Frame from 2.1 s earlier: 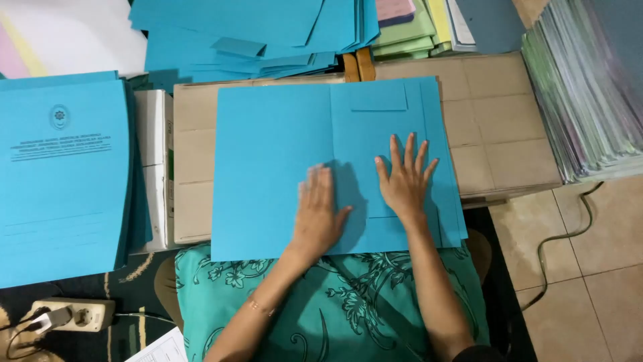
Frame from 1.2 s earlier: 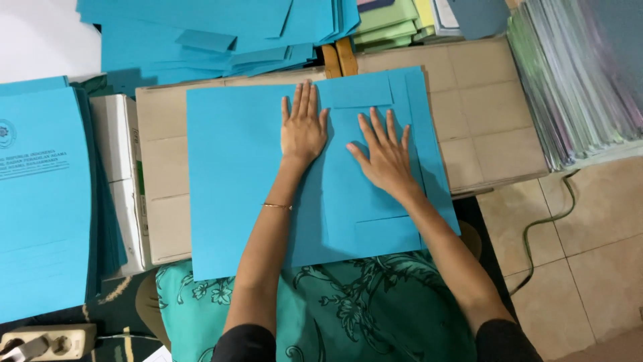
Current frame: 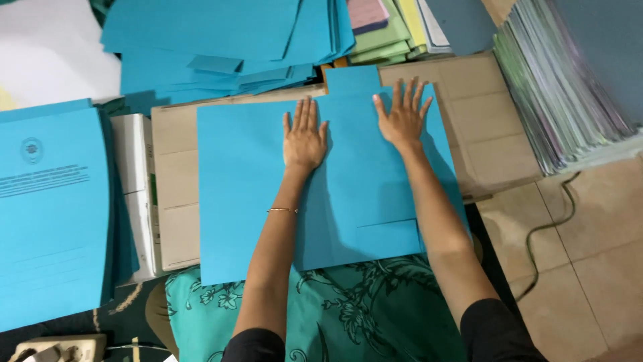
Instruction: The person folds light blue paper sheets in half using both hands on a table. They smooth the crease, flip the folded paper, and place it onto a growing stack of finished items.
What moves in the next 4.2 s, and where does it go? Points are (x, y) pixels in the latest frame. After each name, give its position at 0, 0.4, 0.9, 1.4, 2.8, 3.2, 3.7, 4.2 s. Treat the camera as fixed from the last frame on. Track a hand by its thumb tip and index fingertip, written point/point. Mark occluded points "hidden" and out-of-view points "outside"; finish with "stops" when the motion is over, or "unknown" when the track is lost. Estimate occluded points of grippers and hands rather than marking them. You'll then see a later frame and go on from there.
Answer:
left hand: (328, 123)/(314, 102) (328, 123)/(315, 101) (326, 122)/(313, 100) (345, 200)/(329, 170) (347, 219)/(332, 187) (350, 182)/(331, 154) (342, 115)/(318, 94) (360, 210)/(336, 180)
right hand: (374, 99)/(397, 81) (402, 140)/(423, 118) (416, 204)/(420, 174) (410, 224)/(418, 180) (385, 141)/(400, 113) (383, 116)/(406, 88) stops

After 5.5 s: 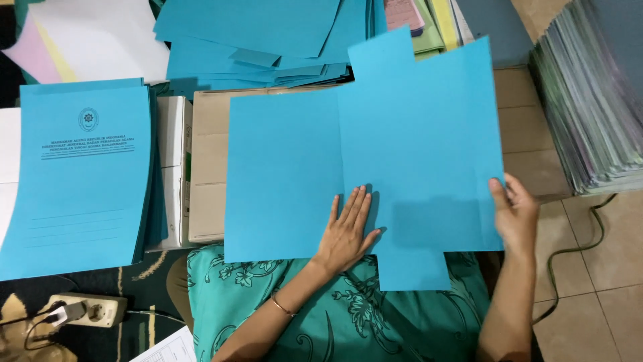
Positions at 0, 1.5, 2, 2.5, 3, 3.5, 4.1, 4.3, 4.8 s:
light blue paper folder: (350, 169) (276, 30) stops
light blue paper folder: hidden (400, 165) (398, 166) (398, 160) (357, 161) (338, 164) (341, 168) stops
left hand: (380, 230)/(370, 195) (341, 102)/(316, 76) (387, 178)/(351, 145) (391, 167)/(354, 136) (346, 164)/(318, 81) (223, 192)/(213, 137) (352, 225)/(326, 175) (377, 206)/(354, 163) (370, 125)/(353, 101)
right hand: (492, 182)/(500, 173) (399, 82)/(400, 70) (446, 161)/(458, 170) (501, 142)/(459, 151) (347, 179)/(328, 139) (333, 199)/(332, 174) (388, 173)/(402, 147) stops

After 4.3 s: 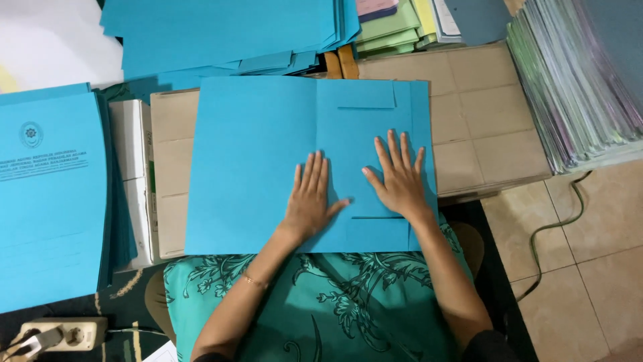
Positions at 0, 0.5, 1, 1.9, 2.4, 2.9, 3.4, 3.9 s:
left hand: (354, 205)/(327, 161) (341, 118)/(323, 93) (342, 115)/(323, 90) (337, 114)/(321, 89) (338, 114)/(322, 90) (340, 114)/(323, 90) (338, 115)/(321, 91) (344, 156)/(326, 130)
right hand: (363, 171)/(375, 140) (363, 172)/(373, 140) (350, 145)/(358, 113) (371, 91)/(387, 70) (411, 140)/(430, 113) (404, 202)/(414, 165) (367, 261)/(375, 197) (336, 256)/(340, 209)

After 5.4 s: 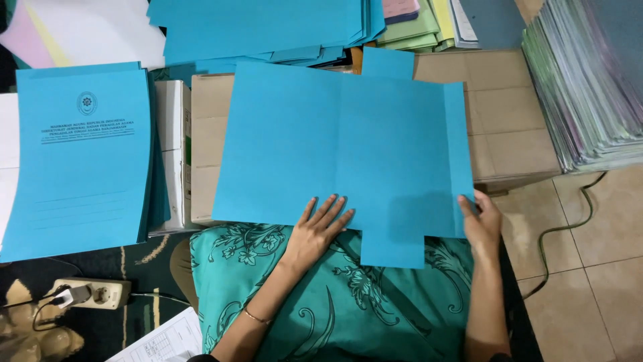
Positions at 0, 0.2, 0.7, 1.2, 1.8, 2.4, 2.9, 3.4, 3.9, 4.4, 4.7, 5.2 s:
light blue paper folder: (340, 151) (348, 153) (348, 72) outside outside stops
stack of light blue folders: (80, 161) (80, 161) (80, 161) (80, 161) (80, 161) (113, 162) (148, 131) (369, 53) (425, 84) (436, 120) (438, 126) (440, 128)
left hand: (349, 228)/(355, 212) (343, 229)/(358, 213) (328, 175)/(351, 157) (278, 44)/(282, 37) (75, 112)/(4, 110) (67, 162)/(31, 176) (90, 142)/(67, 157) (298, 107)/(257, 88) (351, 108)/(323, 89) (393, 120)/(380, 106) (402, 134)/(383, 114) (400, 142)/(387, 116)
right hand: (456, 197)/(468, 188) (490, 195)/(498, 191) (497, 137)/(510, 131) outside (240, 90)/(241, 80) (154, 151)/(170, 149) (182, 131)/(199, 112) (425, 80)/(445, 50) (452, 115)/(467, 97) (483, 134)/(483, 142) (482, 136)/(497, 137) (479, 130)/(507, 133)

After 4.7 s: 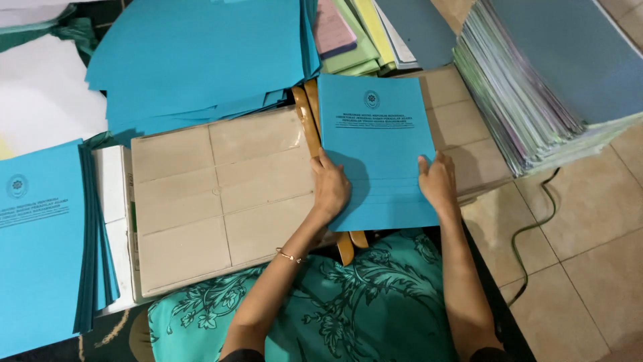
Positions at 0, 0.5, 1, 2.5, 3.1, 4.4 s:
stack of light blue folders: (378, 153) (379, 155) (425, 167) stops
light blue paper folder: hidden hidden (365, 150) (314, 165) stops
left hand: (341, 168)/(320, 150) (341, 175)/(323, 152) (342, 175)/(331, 152) (333, 126)/(319, 106) stops
right hand: (419, 157)/(436, 155) (412, 153)/(442, 150) (457, 151)/(402, 124) (341, 168)/(346, 141) (329, 120)/(337, 93) (354, 263)/(342, 201)

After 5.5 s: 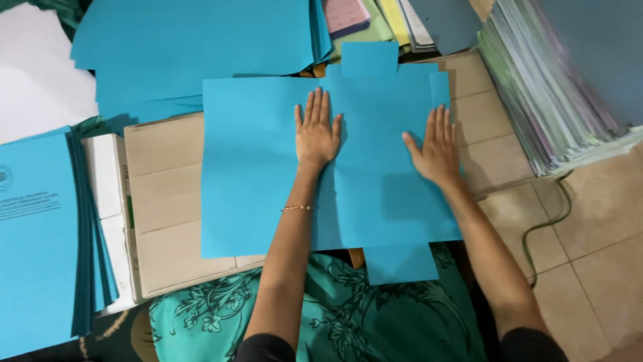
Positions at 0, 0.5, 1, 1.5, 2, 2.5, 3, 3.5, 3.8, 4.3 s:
stack of light blue folders: (447, 162) (447, 162) (447, 162) (447, 162) (447, 162) (447, 162) (447, 162) (447, 162) (447, 162) (392, 152)
light blue paper folder: (330, 163) (335, 163) (332, 164) (329, 168) (330, 168) (323, 151) (211, 50) (171, 40) stops
left hand: (342, 114)/(327, 93) (340, 113)/(325, 91) (344, 115)/(329, 93) (362, 185)/(347, 153) (328, 252)/(341, 234) (328, 260)/(342, 256) (205, 118)/(212, 106) (271, 124)/(259, 99) (357, 173)/(331, 144) (376, 191)/(343, 160)
right hand: (402, 135)/(432, 112) (397, 84)/(424, 63) (424, 198)/(450, 173) (427, 211)/(455, 187) (460, 197)/(475, 194) (508, 198)/(515, 196) (363, 52)/(371, 45) (367, 116)/(375, 99) (429, 171)/(475, 160) (437, 181)/(461, 184)

